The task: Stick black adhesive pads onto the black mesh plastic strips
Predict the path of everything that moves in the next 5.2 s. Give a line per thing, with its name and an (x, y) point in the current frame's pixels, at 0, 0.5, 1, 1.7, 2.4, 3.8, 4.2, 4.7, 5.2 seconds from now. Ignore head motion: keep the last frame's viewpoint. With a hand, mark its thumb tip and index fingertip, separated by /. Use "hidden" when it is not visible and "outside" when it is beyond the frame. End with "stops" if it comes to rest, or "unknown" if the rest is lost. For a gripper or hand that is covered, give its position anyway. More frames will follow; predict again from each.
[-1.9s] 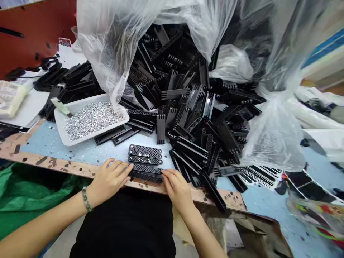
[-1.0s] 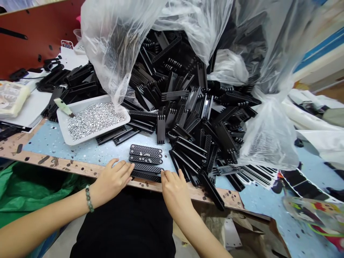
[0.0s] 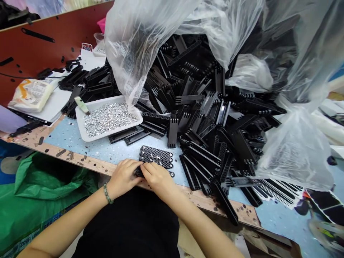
black mesh plastic strip: (141, 173) (144, 174) (146, 174) (143, 174) (152, 177) stops
left hand: (141, 176)/(143, 164) (139, 173)/(140, 168) (140, 176)/(143, 165) (145, 177)/(144, 163) (152, 159)/(153, 160) (134, 180)/(144, 174) (136, 180)/(143, 171) (150, 172)/(156, 155) (154, 157)/(157, 158)
right hand: (137, 177)/(141, 168) (138, 170)/(142, 174) (154, 170)/(148, 167) (146, 178)/(140, 168) (154, 160)/(153, 161) (176, 195)/(168, 183) (177, 192)/(171, 181) (175, 184)/(170, 172) (159, 161)/(154, 153)

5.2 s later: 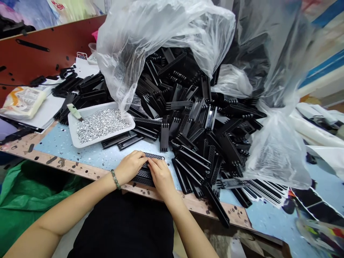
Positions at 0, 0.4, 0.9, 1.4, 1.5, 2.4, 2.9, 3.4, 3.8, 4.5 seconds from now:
black mesh plastic strip: (152, 157) (152, 157) (152, 157) (152, 157) (152, 157) (152, 157) (151, 157) (151, 157) (147, 162) (150, 159)
left hand: (146, 161)/(148, 163) (146, 161)/(148, 163) (145, 161)/(147, 164) (121, 135)/(123, 130) (129, 149)/(133, 146) (126, 165)/(132, 162) (147, 185)/(147, 155) (148, 183)/(147, 155) (147, 184)/(147, 156) (149, 182)/(149, 151)
right hand: (151, 165)/(145, 158) (150, 162)/(146, 161) (150, 162)/(148, 163) (149, 160)/(147, 160) (149, 159)/(146, 160) (123, 128)/(120, 122) (154, 171)/(148, 167) (155, 166)/(148, 165) (142, 152)/(138, 154) (153, 178)/(150, 153)

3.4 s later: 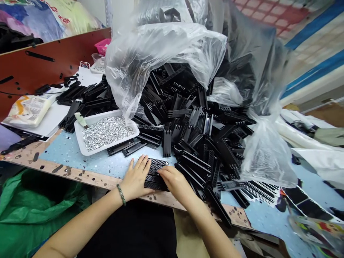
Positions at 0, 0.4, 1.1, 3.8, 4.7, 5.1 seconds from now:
white backing sheet of black adhesive pads: hidden hidden hidden (250, 164) (97, 255) (132, 244)
black adhesive pad: hidden hidden hidden hidden outside (179, 237)
left hand: (154, 189)/(152, 161) (154, 190)/(152, 161) (156, 187)/(154, 157) (201, 165)/(207, 180) outside/(142, 255) (178, 249)/(179, 247)
right hand: (161, 172)/(155, 171) (149, 158)/(145, 160) (159, 183)/(156, 159) outside outside/(151, 249) (181, 243)/(176, 224)

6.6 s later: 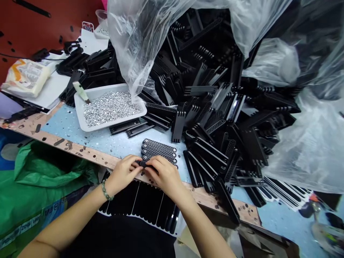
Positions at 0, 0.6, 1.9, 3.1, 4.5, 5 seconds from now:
black adhesive pad: (150, 166) (153, 166) (154, 170) (154, 171) (157, 171) (153, 171)
left hand: (141, 167)/(143, 161) (144, 163)/(142, 163) (147, 169)/(145, 168) (149, 171)/(142, 168) (149, 170)/(147, 168) (150, 191)/(151, 184)
right hand: (148, 167)/(146, 165) (156, 172)/(153, 164) (162, 169)/(158, 170) (239, 218)/(241, 208) (175, 189)/(179, 174) (187, 221)/(187, 210)

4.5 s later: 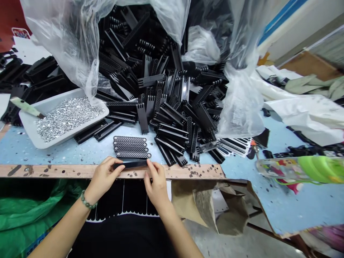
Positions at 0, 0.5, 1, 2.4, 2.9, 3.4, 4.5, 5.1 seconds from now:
black mesh plastic strip: (133, 155) (133, 155) (133, 155) (133, 155) (127, 160) (130, 160) (131, 159) (132, 157)
white backing sheet of black adhesive pads: (128, 199) (130, 198) (131, 217) (123, 215) (123, 215) (123, 215) (123, 215) (136, 213)
black adhesive pad: hidden hidden (175, 220) (129, 155) (124, 156) (127, 156) (130, 157) (131, 156)
left hand: (123, 165)/(123, 165) (124, 183)/(125, 177) (159, 215)/(156, 208) (108, 162)/(111, 156) (117, 156)/(121, 152) (118, 155)/(121, 155) (120, 156)/(120, 158) (120, 215)/(127, 191)
right hand: (151, 174)/(149, 160) (170, 197)/(170, 188) (186, 207)/(188, 199) (128, 157)/(124, 156) (125, 155)/(122, 155) (139, 152)/(138, 153) (143, 156)/(142, 147) (144, 203)/(138, 194)

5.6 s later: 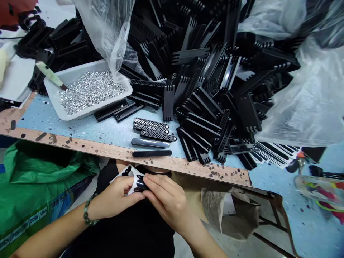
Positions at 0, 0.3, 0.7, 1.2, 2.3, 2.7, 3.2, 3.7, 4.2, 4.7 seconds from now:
white backing sheet of black adhesive pads: (133, 181) (131, 178) (144, 190) (139, 194) (139, 194) (139, 194) (139, 194) (139, 194) (148, 192) (139, 180)
black adhesive pad: (142, 180) (143, 184) (189, 161) (151, 134) (153, 137) (154, 136) (158, 135) (158, 136) (155, 135) (155, 135)
left hand: (143, 191)/(138, 195) (143, 185)/(137, 195) (140, 190)/(139, 192) (139, 131)/(143, 128) (147, 133)/(147, 134) (147, 133)/(147, 134) (148, 133)/(147, 134) (147, 133)/(147, 133) (131, 189)/(133, 188) (136, 189)/(138, 193)
right hand: (147, 191)/(139, 179) (148, 187)/(139, 175) (190, 154)/(183, 144) (151, 134)/(149, 131) (165, 133)/(163, 136) (164, 132)/(163, 135) (173, 146)/(176, 134) (178, 138)/(177, 133) (156, 182)/(152, 175) (144, 192)/(138, 180)

